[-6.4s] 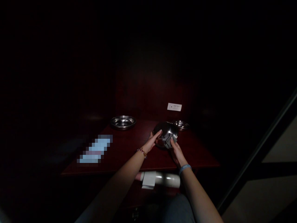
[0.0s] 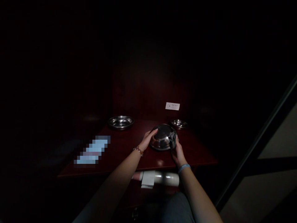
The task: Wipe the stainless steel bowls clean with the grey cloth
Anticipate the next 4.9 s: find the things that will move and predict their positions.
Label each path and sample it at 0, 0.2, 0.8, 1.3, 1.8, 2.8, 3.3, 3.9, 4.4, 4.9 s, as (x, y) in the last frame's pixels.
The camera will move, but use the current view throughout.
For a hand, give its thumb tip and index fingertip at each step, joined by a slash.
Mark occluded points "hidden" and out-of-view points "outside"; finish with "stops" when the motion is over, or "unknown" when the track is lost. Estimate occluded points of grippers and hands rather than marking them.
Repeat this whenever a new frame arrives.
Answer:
grey cloth: (173, 139) (173, 139) (181, 137) (176, 138) (176, 134) (169, 128) (163, 125) (152, 136) (160, 147) (175, 143)
left hand: (157, 131)/(158, 130) (156, 130)/(156, 129) (157, 130)/(155, 129) (158, 132)/(155, 130) (153, 127)/(155, 130) (152, 127)/(154, 131) (152, 128)/(155, 129) (152, 128)/(152, 133) stops
right hand: (176, 137)/(171, 134) (176, 137)/(171, 134) (186, 139)/(181, 134) (179, 138)/(179, 134) (175, 138)/(178, 134) (167, 131)/(169, 124) (163, 132)/(160, 124) (156, 148)/(150, 141) (169, 156)/(161, 152) (181, 154)/(174, 146)

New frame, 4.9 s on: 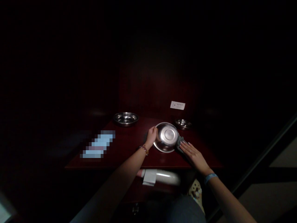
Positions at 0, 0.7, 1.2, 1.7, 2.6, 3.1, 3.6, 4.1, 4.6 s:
grey cloth: (180, 143) (168, 129) (168, 142) (175, 131) (162, 125) (175, 126) (180, 138) (177, 144) (172, 147)
right hand: (185, 154)/(179, 147) (166, 138)/(164, 129) (173, 155)/(167, 145) (176, 139)/(174, 131) (163, 127)/(161, 125) (175, 129)/(174, 125) (180, 142)/(178, 136) (176, 151)/(173, 143) (172, 155)/(169, 147)

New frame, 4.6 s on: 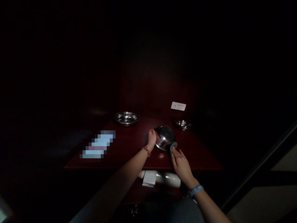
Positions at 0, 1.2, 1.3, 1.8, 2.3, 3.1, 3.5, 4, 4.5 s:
stainless steel bowl with sticker inside: (164, 138) (167, 133) (167, 133) (165, 133) (166, 134) (170, 131) stops
left hand: (154, 130)/(156, 133) (158, 128)/(167, 133) (156, 128)/(167, 131) (157, 128)/(163, 130) (159, 130)/(161, 130) (164, 131)/(172, 134) stops

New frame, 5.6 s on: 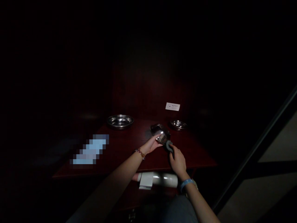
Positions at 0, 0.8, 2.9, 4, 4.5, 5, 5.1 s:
grey cloth: (169, 146) (164, 147) (173, 138) (159, 135) (160, 133) (170, 134) (172, 135)
left hand: (161, 135)/(164, 134) (156, 129)/(166, 133) (154, 131)/(157, 130) (155, 131)/(159, 131) stops
right hand: (172, 154)/(171, 145) (168, 156)/(163, 147) (173, 143)/(173, 136) (163, 146)/(158, 136) (162, 145)/(158, 135) (169, 141)/(170, 132) (171, 140)/(173, 133)

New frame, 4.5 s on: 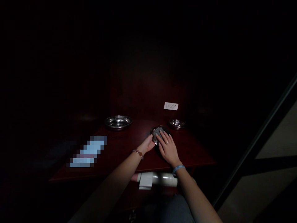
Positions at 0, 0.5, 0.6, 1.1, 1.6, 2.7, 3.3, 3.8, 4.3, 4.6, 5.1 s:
stainless steel bowl with sticker inside: (161, 136) (161, 137) (160, 136) (159, 136) (159, 135) (175, 132) (168, 133) (165, 132) (161, 131) (158, 129) (158, 129)
grey cloth: (158, 133) (168, 134) (170, 135) (166, 133) (160, 133) (185, 141) (176, 142) (173, 143) (179, 139) (169, 139) (161, 141)
left hand: (156, 132)/(159, 130) (155, 131)/(160, 131) (155, 131)/(159, 131) (153, 130)/(157, 130) (150, 130)/(153, 128) (158, 130)/(163, 129) (164, 141)/(164, 137) (159, 137)/(159, 136) (154, 136)/(153, 132) (154, 134)/(153, 132) (153, 133)/(153, 133)
right hand: (160, 145)/(156, 135) (167, 140)/(169, 132) (170, 140)/(171, 132) (168, 141)/(167, 133) (162, 148)/(157, 137) (183, 140)/(186, 136) (175, 139)/(174, 135) (172, 139)/(169, 142) (179, 139)/(178, 137) (169, 143)/(170, 134) (161, 148)/(164, 134)

